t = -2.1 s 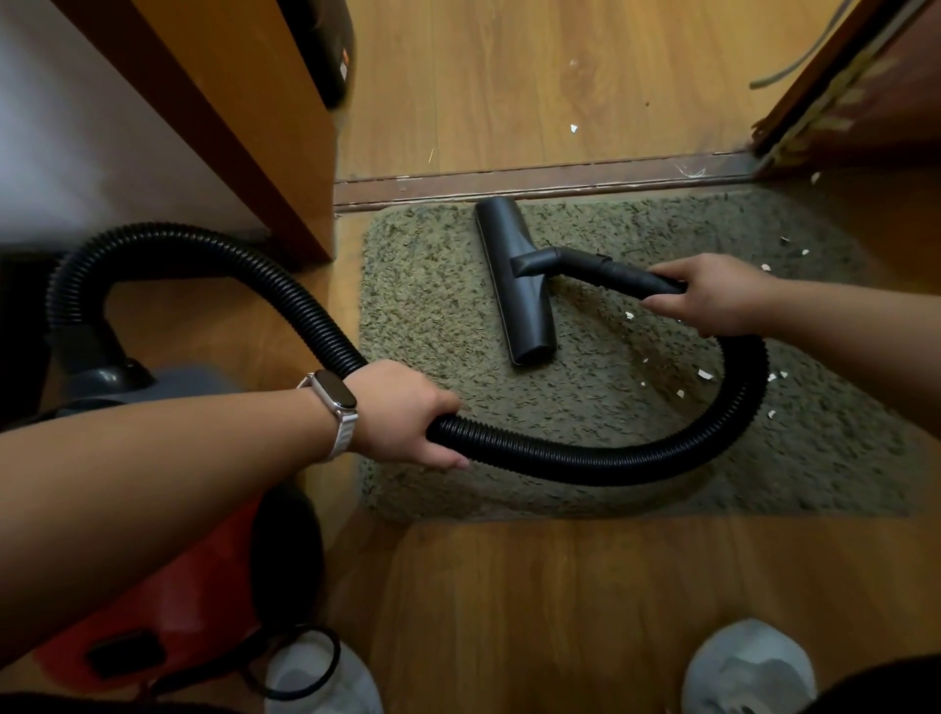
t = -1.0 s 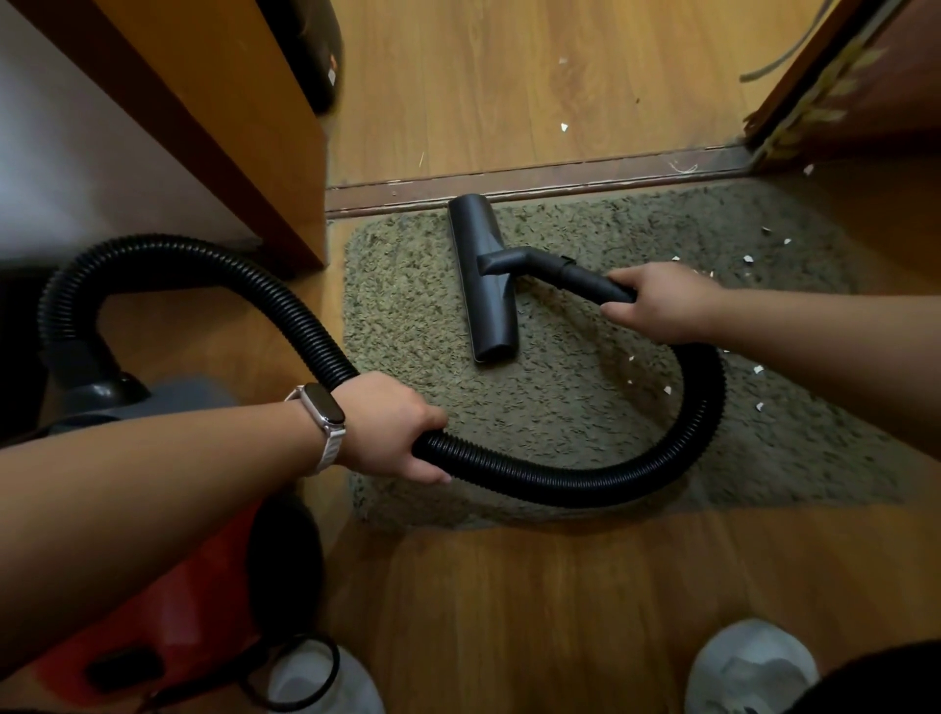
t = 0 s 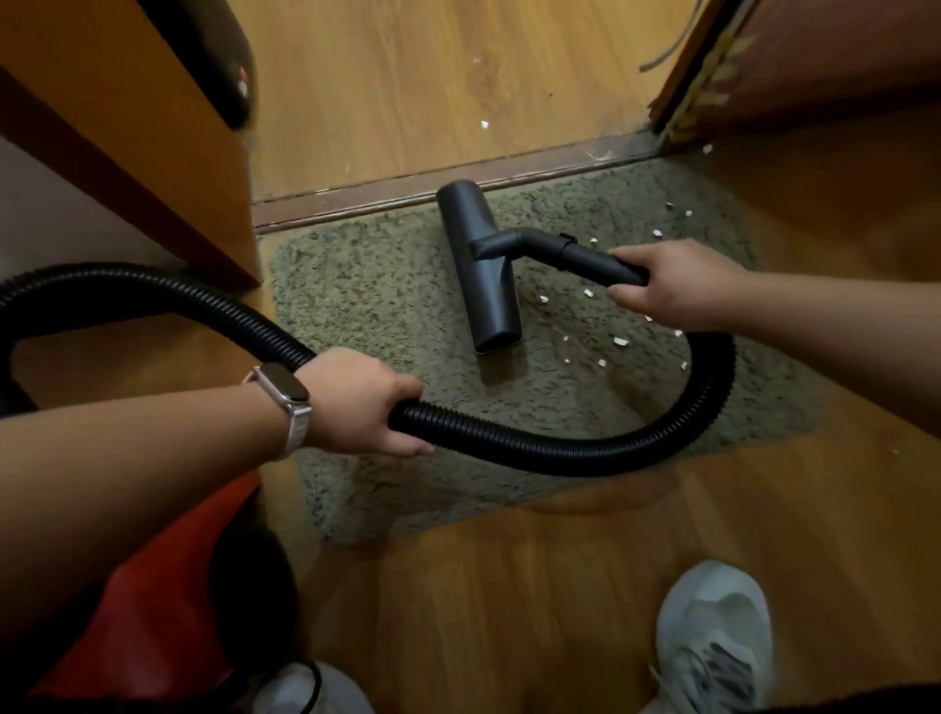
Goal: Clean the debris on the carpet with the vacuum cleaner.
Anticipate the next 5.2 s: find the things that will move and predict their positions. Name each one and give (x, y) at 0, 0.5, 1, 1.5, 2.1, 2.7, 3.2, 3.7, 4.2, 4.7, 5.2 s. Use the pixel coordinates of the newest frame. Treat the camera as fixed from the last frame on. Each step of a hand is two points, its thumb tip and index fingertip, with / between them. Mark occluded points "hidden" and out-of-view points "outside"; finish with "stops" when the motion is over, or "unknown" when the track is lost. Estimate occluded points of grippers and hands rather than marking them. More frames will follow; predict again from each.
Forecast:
black vacuum hose with floor nozzle: (482, 262) (570, 271) (562, 327) (579, 327) (601, 289) (581, 319) (640, 324) (588, 368) (628, 316) (579, 378) (624, 341)
left hand: (432, 446)/(399, 404) (526, 457)/(486, 418) (546, 464)/(498, 427) (552, 461)/(508, 423) (553, 460)/(512, 423) (553, 462)/(510, 422) (597, 463)/(553, 426) (586, 483)/(546, 442) (590, 475)/(547, 433) (583, 487)/(542, 445) (594, 470)/(549, 430)
right hand: (609, 287)/(604, 272) (698, 316)/(701, 308) (687, 345)/(683, 337) (706, 347)/(698, 340) (710, 326)/(714, 324) (705, 336)/(700, 330) (770, 343)/(756, 334) (719, 368)/(709, 357) (753, 343)/(743, 334) (716, 376)/(704, 363) (761, 342)/(751, 333)

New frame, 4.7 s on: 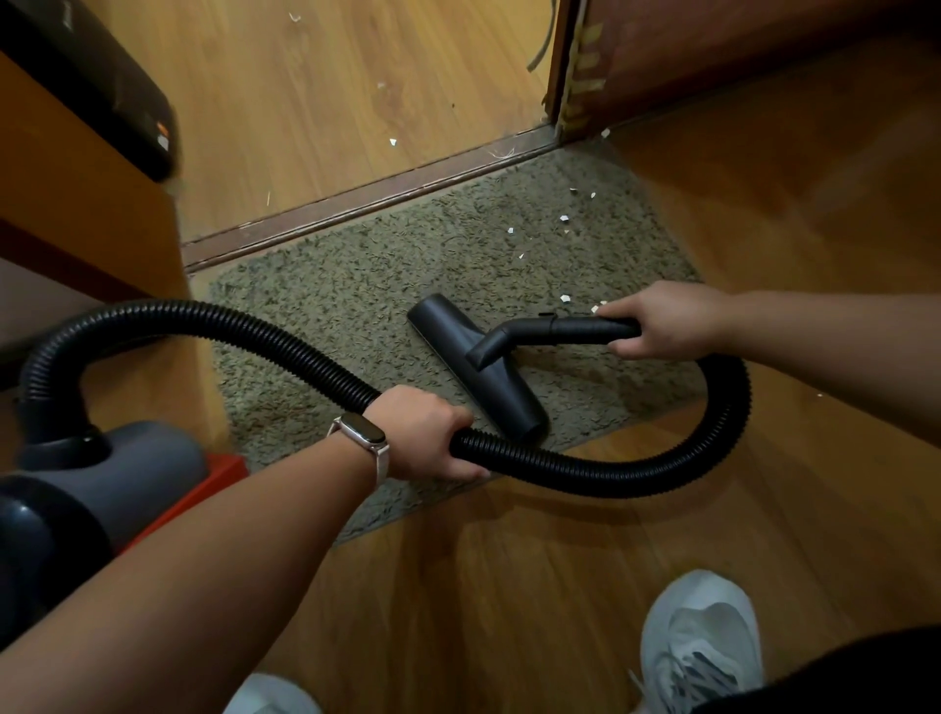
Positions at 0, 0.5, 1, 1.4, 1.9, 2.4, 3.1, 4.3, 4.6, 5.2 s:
black vacuum hose with floor nozzle: (481, 364) (517, 322) (516, 339) (518, 345) (485, 361) (522, 304) (553, 240) (482, 255) (520, 242) (493, 289)
left hand: (490, 466)/(452, 432) (497, 449)/(457, 417) (498, 453)/(457, 420) (496, 458)/(458, 421) (489, 467)/(451, 429) (493, 456)/(452, 423) (496, 439)/(455, 407) (490, 411)/(448, 385) (496, 410)/(450, 383) (491, 422)/(452, 390)
right hand: (611, 344)/(603, 334) (650, 306)/(642, 299) (650, 316)/(640, 307) (654, 331)/(639, 319) (614, 342)/(608, 337) (650, 310)/(644, 300) (673, 275)/(673, 265) (595, 264)/(596, 265) (636, 260)/(633, 252) (614, 288)/(611, 286)

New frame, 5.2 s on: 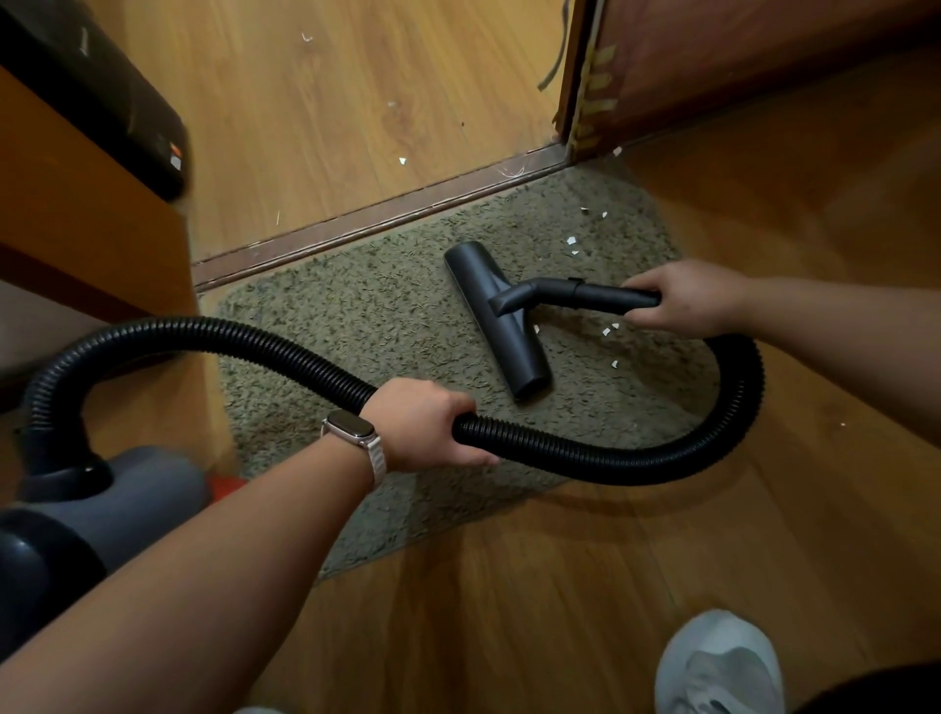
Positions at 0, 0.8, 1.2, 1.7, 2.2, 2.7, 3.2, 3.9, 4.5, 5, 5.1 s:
black vacuum hose with floor nozzle: (501, 315) (541, 325) (554, 313) (594, 315) (610, 300) (582, 361) (631, 326) (623, 332) (562, 318) (509, 326) (506, 313)
left hand: (499, 455)/(459, 419) (510, 445)/(472, 411) (510, 449)/(471, 414) (519, 456)/(477, 420) (521, 461)/(478, 425) (526, 475)/(486, 431) (524, 488)/(486, 450) (524, 482)/(485, 444) (511, 487)/(471, 447) (501, 493)/(463, 453) (502, 490)/(463, 451)
right hand: (627, 315)/(623, 312) (673, 331)/(661, 324) (688, 331)/(680, 322) (727, 351)/(722, 341) (749, 339)/(740, 325) (728, 387)/(716, 371) (770, 376)/(767, 364) (766, 372)/(764, 351) (689, 347)/(687, 341) (637, 337)/(633, 332) (642, 328)/(636, 320)

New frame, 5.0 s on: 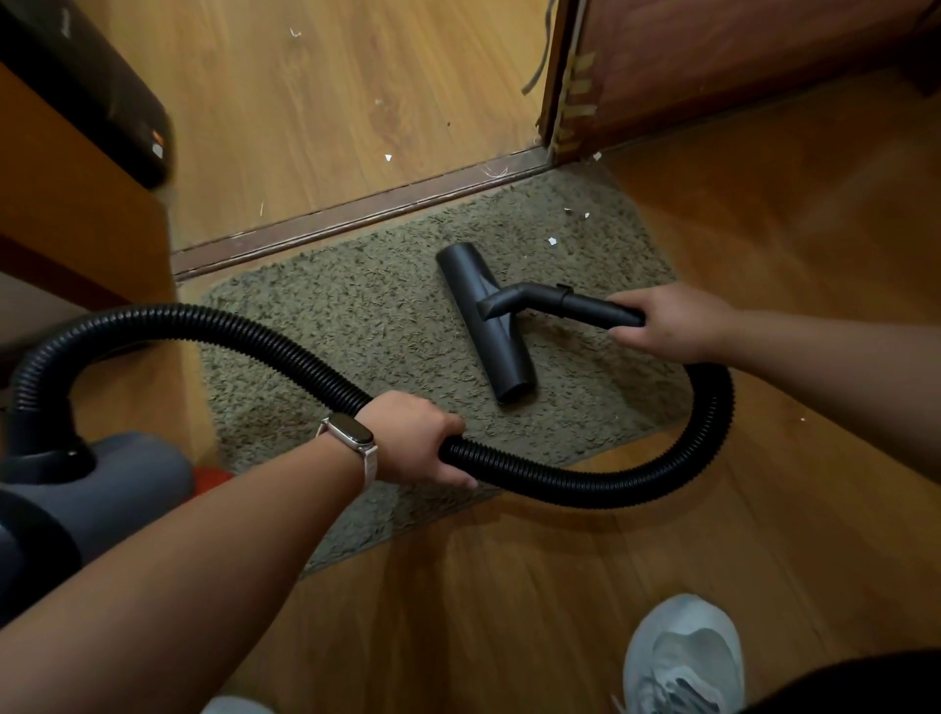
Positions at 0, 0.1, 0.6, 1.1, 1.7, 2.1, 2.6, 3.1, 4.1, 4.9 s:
black vacuum hose with floor nozzle: (488, 318) (486, 305) (530, 273) (501, 292) (591, 211) (586, 212) (568, 232) (504, 289) (536, 225) (454, 298)
left hand: (478, 479)/(441, 441) (478, 476)/(442, 439) (485, 462)/(446, 426) (489, 450)/(452, 414) (500, 400)/(452, 380) (495, 408)/(450, 385) (486, 421)/(444, 391) (482, 431)/(446, 397) (468, 429)/(429, 396) (453, 436)/(413, 403)
right hand: (610, 331)/(607, 326) (616, 322)/(610, 315) (641, 304)/(640, 296) (619, 309)/(615, 303) (684, 264)/(701, 272) (677, 270)/(688, 276) (663, 284)/(675, 294) (622, 307)/(628, 309) (632, 267)/(645, 269) (573, 299)/(572, 297)

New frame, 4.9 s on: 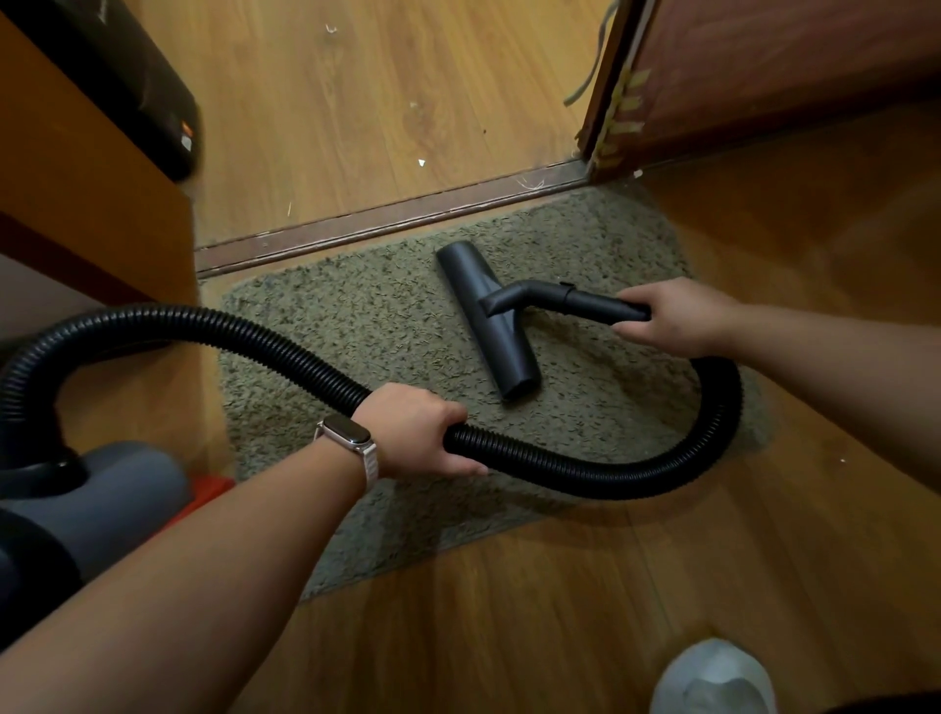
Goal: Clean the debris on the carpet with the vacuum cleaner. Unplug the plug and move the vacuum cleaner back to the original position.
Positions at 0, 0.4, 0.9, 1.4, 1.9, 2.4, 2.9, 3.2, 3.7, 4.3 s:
black vacuum hose with floor nozzle: (490, 315) (589, 278) (509, 345) (474, 335) (468, 330) (467, 327) (434, 390) stops
left hand: (487, 463)/(444, 424) (495, 460)/(452, 423) (479, 490)/(439, 442) (444, 500)/(408, 449) (435, 507)/(406, 461) (411, 489)/(397, 428) outside outside outside outside
right hand: (617, 325)/(615, 322) (707, 329)/(714, 329) (639, 369)/(636, 365) (604, 374)/(608, 373) (590, 385)/(594, 369) (516, 362)/(507, 324) outside outside outside outside

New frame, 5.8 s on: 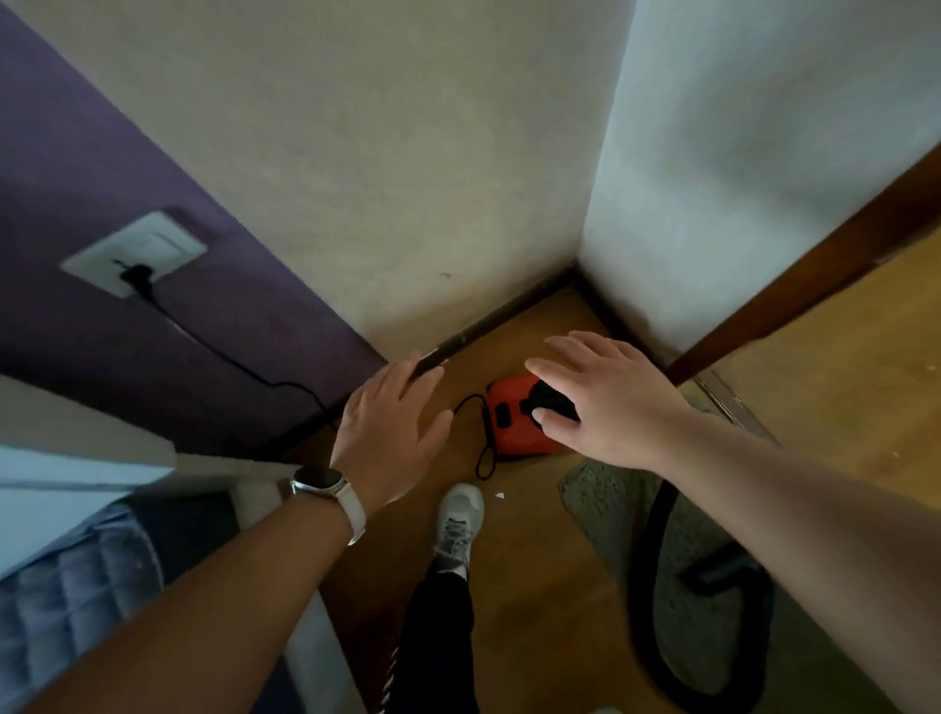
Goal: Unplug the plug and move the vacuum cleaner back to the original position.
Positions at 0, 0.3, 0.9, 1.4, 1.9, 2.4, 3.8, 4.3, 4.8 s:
black power cord with plug: (243, 368) (243, 368) (243, 368) (209, 310) (266, 353) (325, 376) (601, 382) (532, 291) (586, 338)
left hand: (446, 406)/(435, 364) (307, 402)/(292, 355) (135, 302)/(140, 316) (166, 288)/(159, 313) (219, 326)/(217, 356) (256, 320)/(259, 337) (651, 348)/(648, 359) (563, 236)/(579, 246) (620, 313)/(614, 308)
right hand: (530, 407)/(525, 356) (379, 383)/(379, 323) (180, 348)/(199, 307) (192, 339)/(210, 344) (261, 369)/(274, 378) (421, 343)/(427, 352) (647, 348)/(647, 349) (659, 357)/(654, 376) (574, 360)/(578, 367)

